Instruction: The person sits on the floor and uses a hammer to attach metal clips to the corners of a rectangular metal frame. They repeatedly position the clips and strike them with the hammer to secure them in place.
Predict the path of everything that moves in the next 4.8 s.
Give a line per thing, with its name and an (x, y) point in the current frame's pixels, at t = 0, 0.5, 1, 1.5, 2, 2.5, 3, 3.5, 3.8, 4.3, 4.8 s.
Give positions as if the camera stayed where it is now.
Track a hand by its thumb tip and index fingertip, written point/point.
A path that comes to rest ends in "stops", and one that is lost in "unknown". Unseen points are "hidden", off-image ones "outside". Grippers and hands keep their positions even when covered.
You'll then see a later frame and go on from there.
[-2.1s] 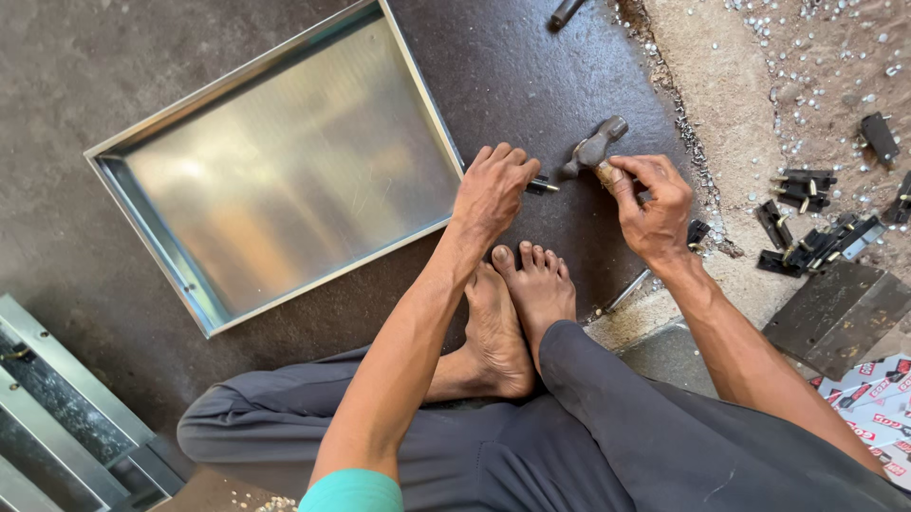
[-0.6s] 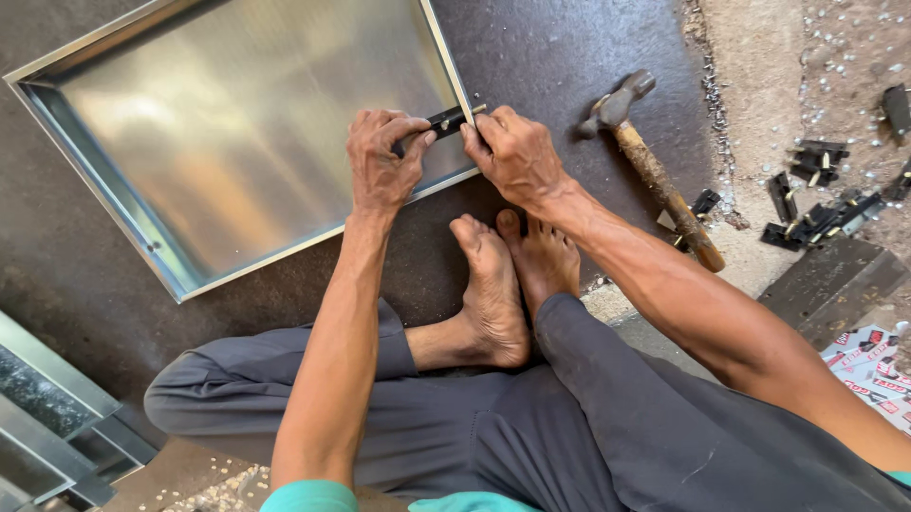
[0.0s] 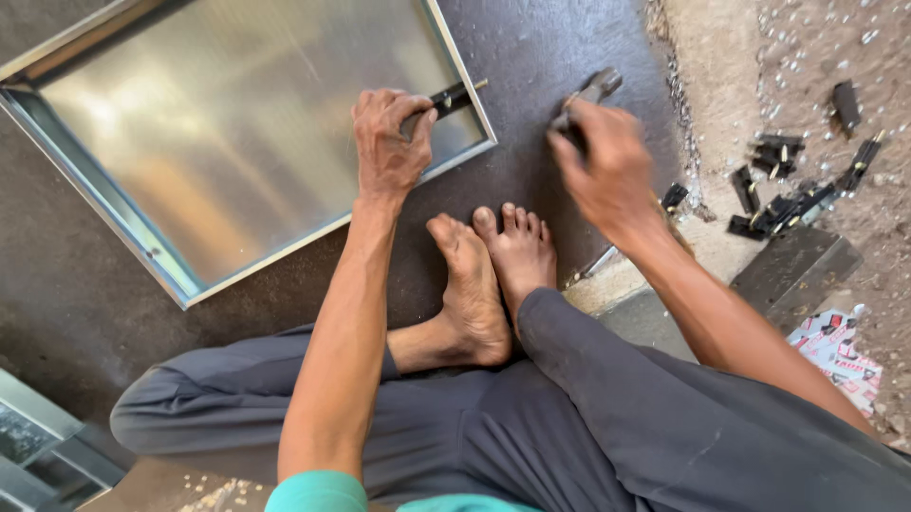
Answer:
wooden-handled hammer: (605, 142) (606, 126) (560, 122) (533, 125) (533, 119) (601, 109) (677, 117) (620, 116) (580, 168) (584, 122) (534, 133)
black metal latch clip: (444, 102) (471, 107) (450, 112) (446, 123) (451, 120) (449, 131) (437, 115) stops
thin pointed steel punch: (595, 265) (595, 265) (595, 265) (595, 265) (595, 265) (595, 265) (533, 187) (413, 37) (431, 44) (453, 61) (451, 73)
left hand: (434, 114)/(431, 104) (455, 112)/(443, 90) (454, 107)/(442, 96) (457, 110)/(446, 105) (463, 103)/(451, 101) (452, 115)/(439, 102) (589, 238)/(593, 216) (425, 38)/(418, 26) (433, 54)/(436, 38) (442, 67)/(449, 43) (444, 85)/(453, 64)
right hand: (556, 143)/(578, 111) (626, 160)/(600, 191) (576, 170)/(570, 196) (553, 174)/(569, 181) (553, 166)/(576, 185) (610, 163)/(614, 185) (681, 174)/(668, 203) (634, 180)/(628, 198) (607, 225)/(611, 217) (588, 177)/(606, 199) (567, 189)/(591, 218)

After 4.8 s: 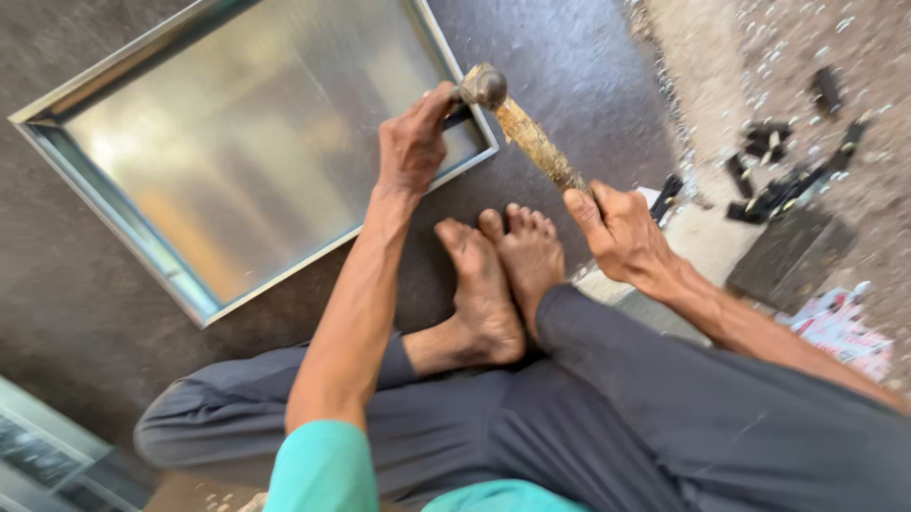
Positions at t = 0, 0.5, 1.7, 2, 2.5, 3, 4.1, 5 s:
rectangular metal frame tray: (259, 145) (259, 145) (259, 145) (259, 145) (259, 145) (259, 145) (253, 138) (312, 138)
wooden-handled hammer: (538, 146) (572, 168) (629, 140) (626, 161) (563, 176) (674, 204) (669, 162) (614, 156)
thin pointed steel punch: (455, 97) (751, 21) stops
thick cylindrical steel punch: hidden (431, 91) (474, 120) (480, 120) (479, 115) (601, 154) stops
left hand: (448, 108)/(456, 88) (431, 84)/(439, 80) (461, 123)/(473, 101) (464, 120)/(477, 103) (462, 128)/(474, 100) (465, 128)/(454, 108) (447, 82)/(411, 92) (466, 150)/(451, 146)
right hand: (574, 197)/(599, 222) (601, 210)/(609, 232) (659, 216)/(647, 222) (592, 213)/(602, 230) (586, 226)/(599, 239) (700, 200)/(707, 202) (498, 91)/(502, 42) (645, 220)/(651, 207)

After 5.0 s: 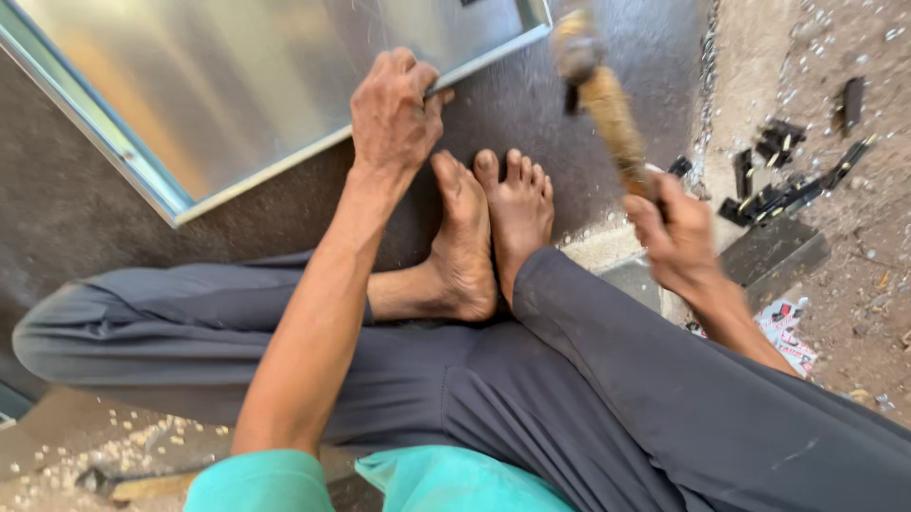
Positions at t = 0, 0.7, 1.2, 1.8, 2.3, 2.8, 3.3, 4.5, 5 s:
rectangular metal frame tray: (263, 50) (241, 47) (252, 44) (252, 44) (252, 44) (252, 44) (510, 75) (298, 152) (298, 152)
wooden-handled hammer: (612, 121) (556, 92) (562, 83) (775, 93) (557, 116) (631, 268) hidden (656, 269) (656, 269)
black metal latch clip: hidden hidden hidden hidden hidden hidden hidden (571, 180) (390, 116)
left hand: (448, 102)/(431, 94) (447, 104)/(434, 97) (445, 69)/(437, 70) outside (478, 5)/outside (498, 111)/(457, 93) (153, 133)/(83, 107) (589, 192)/(574, 154) (368, 108)/(369, 90)
right hand: (629, 203)/(636, 190) (578, 160)/(583, 192) (582, 160)/(583, 191) (688, 177)/(641, 172) (599, 240)/(600, 238) (653, 320)/(669, 302) (591, 208)/(642, 149) (720, 123)/(715, 116) (718, 53)/(725, 52)

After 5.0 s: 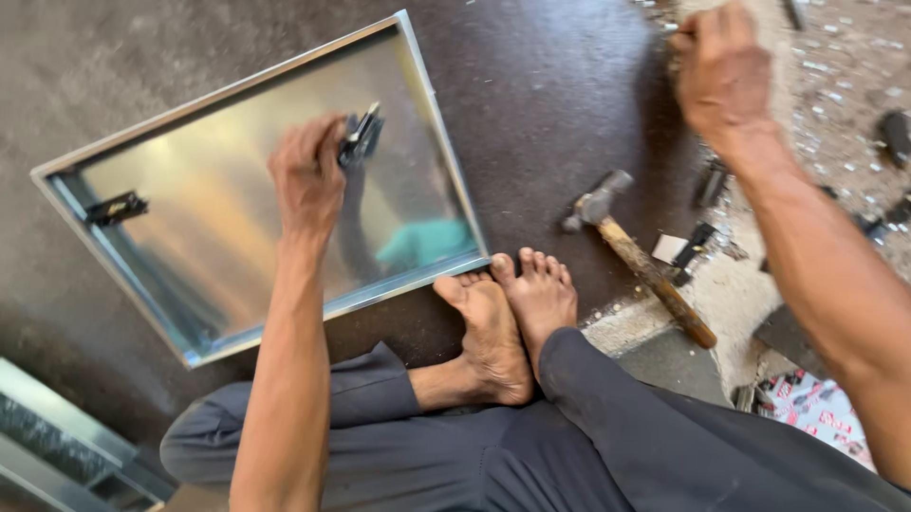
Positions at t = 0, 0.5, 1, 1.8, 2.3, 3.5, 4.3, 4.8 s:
wooden-handled hammer: (643, 266) (643, 266) (643, 266) (643, 266) (643, 266) (593, 148) (590, 98) outside
black metal latch clip: (360, 137) (351, 99) (384, 74) (412, 56) (395, 70) (447, 61) (448, 81) (441, 82)
left hand: (339, 131)/(337, 114) (362, 117)/(357, 90) (381, 103)/(377, 81) (408, 94)/(392, 69) (400, 92)/(389, 71) (434, 76)/(422, 65) (443, 85)/(432, 67) (843, 102)/(842, 102)
right hand: (685, 46)/(692, 45) (672, 33)/(691, 32) (680, 47)/(681, 44) (657, 3)/(665, 7) (446, 67)/(461, 56) (612, 215)/(606, 208) (619, 170)/(612, 200) (864, 348)/(801, 329)

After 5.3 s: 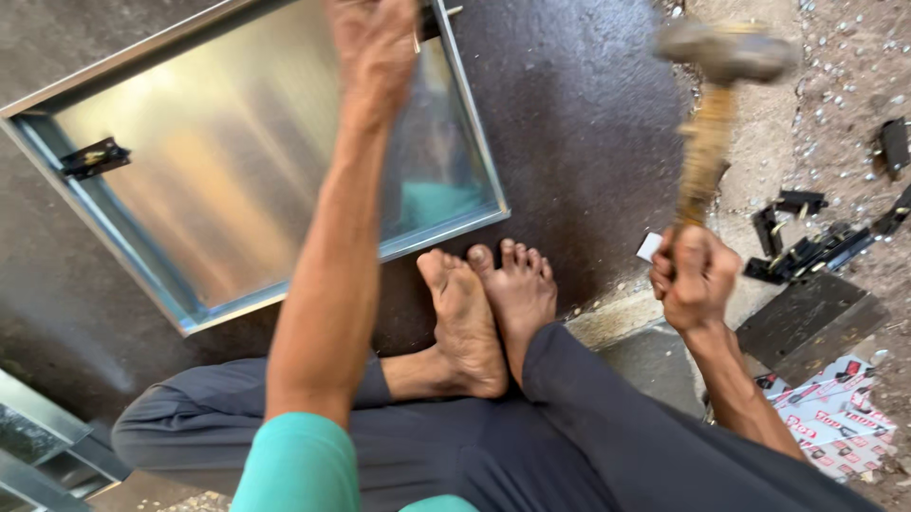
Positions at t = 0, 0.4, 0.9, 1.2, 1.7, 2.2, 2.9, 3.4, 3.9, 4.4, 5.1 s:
wooden-handled hammer: (707, 149) (574, 133) (522, 8) (546, 44) (834, 146) (634, 107) outside (611, 195) (611, 224) stops
thin pointed steel punch: outside outside outside outside (625, 46) stops
thick cylindrical steel punch: (691, 167) (691, 167) (691, 167) (691, 167) (565, 68) outside outside (457, 26) (588, 112) (706, 190) (706, 190)
left hand: outside outside (419, 1)/outside outside (674, 173)/(673, 168) outside outside (448, 45)/(443, 4) (361, 125)/(354, 134) (319, 245)/(307, 244) (369, 241)/(355, 244)
right hand: (693, 235)/(665, 256) (610, 207)/(605, 241) (569, 96)/(578, 138) (587, 125)/(598, 168) (795, 225)/(742, 250) (654, 186)/(639, 225) (601, 110)/(596, 147) (622, 247)/(637, 261) (660, 73)/(666, 67) (582, 138)/(577, 129) (601, 201)/(618, 174)

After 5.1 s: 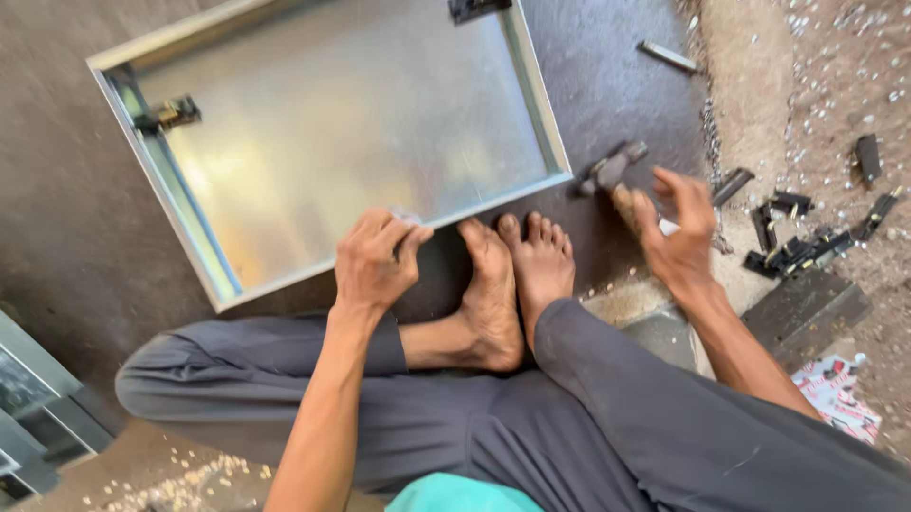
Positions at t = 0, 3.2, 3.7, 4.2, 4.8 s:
rectangular metal frame tray: (335, 135) (371, 177) stops
wooden-handled hammer: (633, 216) (763, 130) (648, 217) (653, 259) (654, 183)
right hand: (639, 198)/(656, 173) (724, 177)/(682, 190) (664, 283)/(673, 304) (522, 271)/(524, 235) (668, 221)/(681, 188)

